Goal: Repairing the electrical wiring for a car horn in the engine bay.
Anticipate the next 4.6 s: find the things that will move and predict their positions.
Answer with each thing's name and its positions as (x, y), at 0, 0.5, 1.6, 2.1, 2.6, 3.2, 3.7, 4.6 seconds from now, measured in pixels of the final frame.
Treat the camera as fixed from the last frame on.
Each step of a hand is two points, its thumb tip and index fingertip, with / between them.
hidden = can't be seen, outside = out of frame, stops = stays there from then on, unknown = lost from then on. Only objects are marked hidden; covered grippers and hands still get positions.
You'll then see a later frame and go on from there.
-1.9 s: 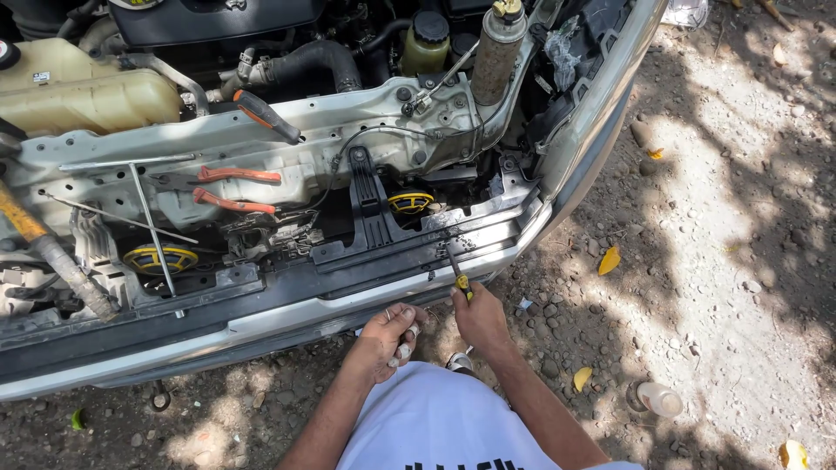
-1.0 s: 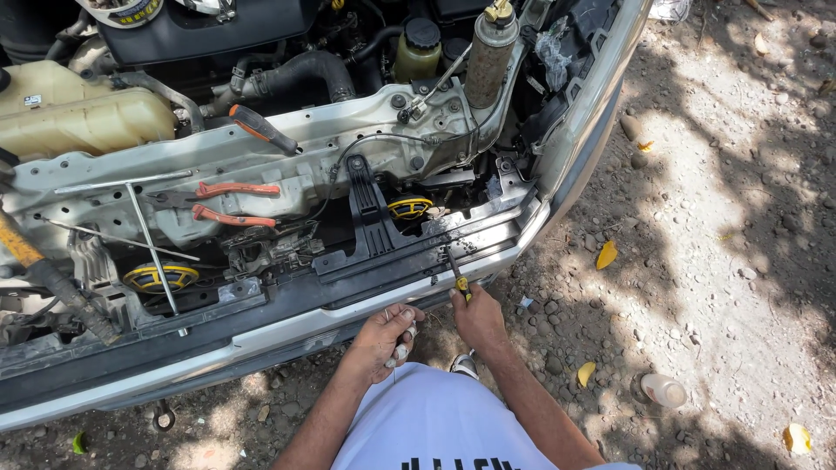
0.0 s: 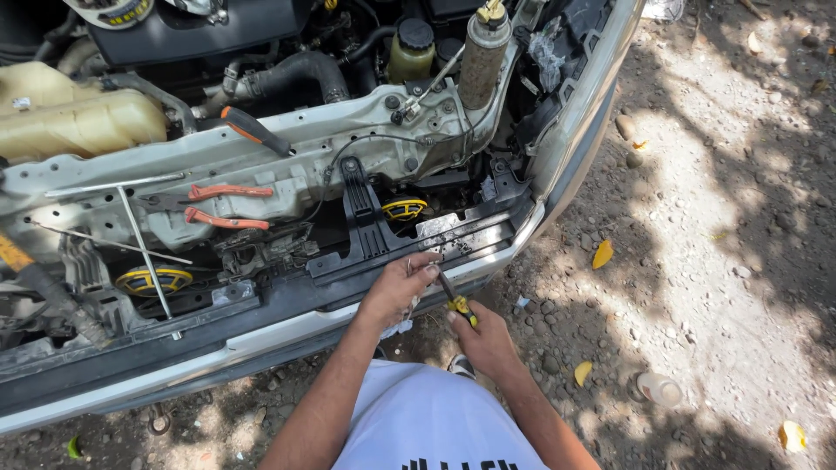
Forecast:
yellow-handled needle-nose pliers: (458, 304) (472, 312) stops
thin metal wire: (410, 265) (412, 272) (415, 281) stops
left hand: (435, 269)/(440, 260) (435, 265)/(445, 274) (435, 272)/(455, 277) (440, 279)/(458, 276) (447, 281)/(458, 274) (443, 279)/(456, 276) stops
right hand: (450, 315)/(457, 321) (465, 328)/(468, 331) (470, 331)/(471, 342) (468, 332)/(471, 345) (471, 330)/(472, 341) (470, 331)/(471, 340) (468, 332)/(471, 345) (469, 333)/(470, 337)

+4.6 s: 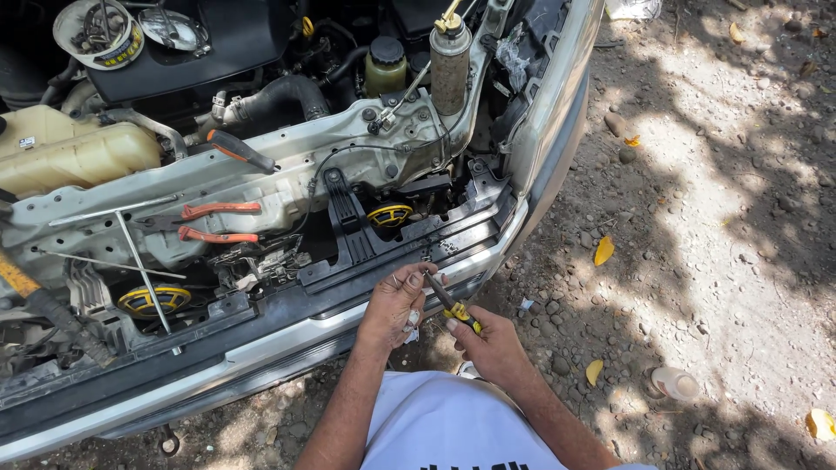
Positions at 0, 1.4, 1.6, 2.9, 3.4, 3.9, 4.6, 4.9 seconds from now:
yellow-handled needle-nose pliers: (457, 309) (441, 288) stops
thin metal wire: (396, 279) (405, 268) (408, 268) (408, 269) (412, 268) (417, 266) (409, 269) (418, 271)
left hand: (417, 273)/(434, 270) (422, 270)/(418, 258) (427, 268)/(423, 252) stops
right hand: (451, 325)/(454, 330) (440, 299)/(447, 303) stops

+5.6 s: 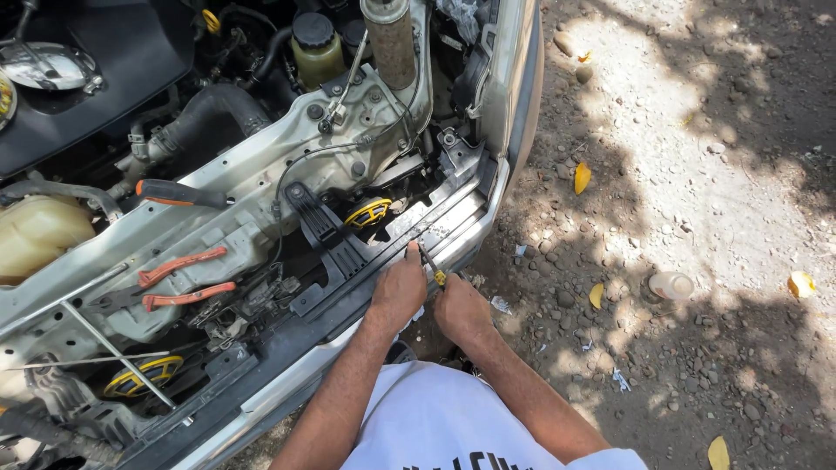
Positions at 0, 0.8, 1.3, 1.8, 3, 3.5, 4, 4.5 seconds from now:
yellow-handled needle-nose pliers: (439, 275) (454, 259) (450, 265) (448, 262) (448, 265) (457, 264) (484, 275) (505, 300)
thin metal wire: hidden hidden (418, 257) (413, 261) hidden (417, 256) (414, 270) (440, 255)
left hand: (418, 271)/(405, 244) (412, 273)/(404, 239) (410, 268)/(406, 246) (417, 264)/(407, 243) (420, 266)/(407, 242) (423, 256)/(410, 241) (430, 270)/(428, 257) (456, 283)/(458, 270)
right hand: (441, 292)/(447, 290) (463, 270)/(463, 264) (458, 281)/(460, 273) (456, 277)/(461, 270) (457, 280)/(460, 270) (465, 277)/(467, 264) (494, 290)/(500, 283) (519, 321)/(504, 333)

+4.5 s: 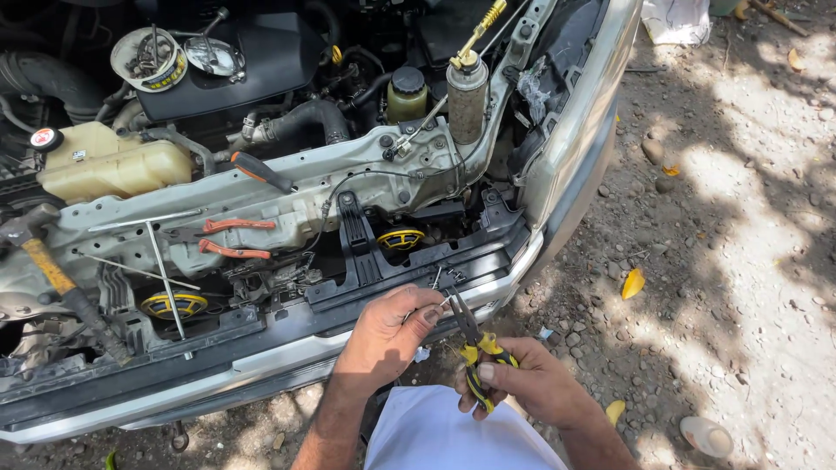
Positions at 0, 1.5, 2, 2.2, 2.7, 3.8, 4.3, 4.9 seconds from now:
yellow-handled needle-nose pliers: (478, 347) (483, 348) (481, 341) (472, 343) (469, 343) (467, 345) (460, 346) (453, 323)
thin metal wire: (432, 285) (427, 303) (419, 290) (405, 275) (395, 273) (402, 283) (398, 282) (415, 308)
left hand: (437, 313)/(443, 303) (444, 319)/(460, 309) (449, 299)/(459, 288) (444, 303)/(445, 292) (440, 308)/(442, 299) (433, 311)/(436, 305) (428, 306)/(431, 301) (425, 309)/(419, 287)
right hand: (483, 370)/(468, 378) (465, 367)/(466, 373) (473, 351)/(467, 366) (473, 352)/(461, 369) (456, 358)/(445, 353) (460, 368)/(461, 365) (450, 363)/(465, 351) (451, 337)/(461, 330)

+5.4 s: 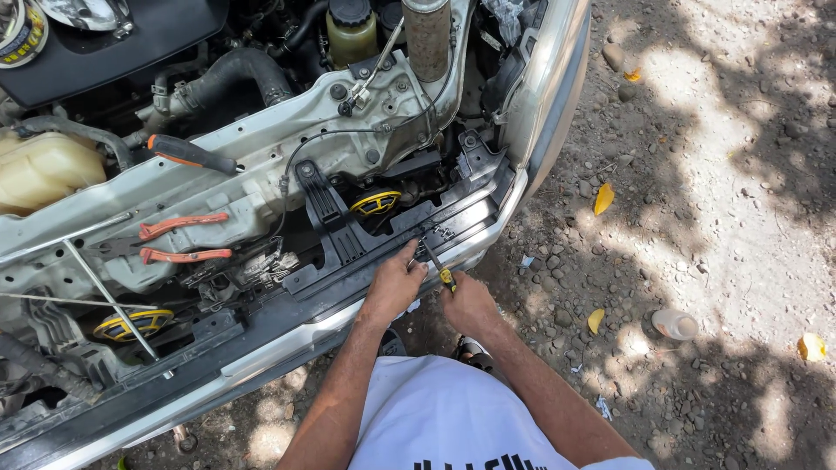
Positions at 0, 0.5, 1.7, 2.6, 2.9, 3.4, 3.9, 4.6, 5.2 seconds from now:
right hand: (445, 289)/(452, 280) (439, 293)/(447, 289) (437, 290)/(439, 290) (434, 290)/(437, 297) (435, 290)/(436, 296) (436, 287)/(436, 296) (437, 288)/(447, 285) (431, 291)/(443, 287) (429, 300)/(438, 294)

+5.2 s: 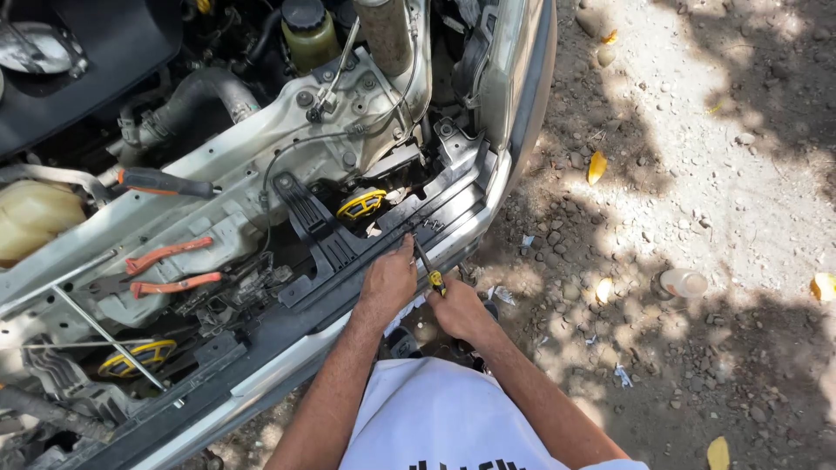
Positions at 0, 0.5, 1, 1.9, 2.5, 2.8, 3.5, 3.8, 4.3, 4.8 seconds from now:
thin metal wire: (413, 262) hidden hidden (413, 263) (412, 265) (412, 263) (397, 279) (416, 307) (427, 307) (421, 312)
left hand: (414, 263)/(406, 234) (420, 265)/(405, 231) (416, 268)/(405, 234) (415, 266)/(406, 232) (415, 267)/(406, 233) (416, 266)/(406, 229) (413, 272)/(424, 272) (391, 266)/(409, 266) (397, 258)/(417, 255) (420, 256)/(425, 263)

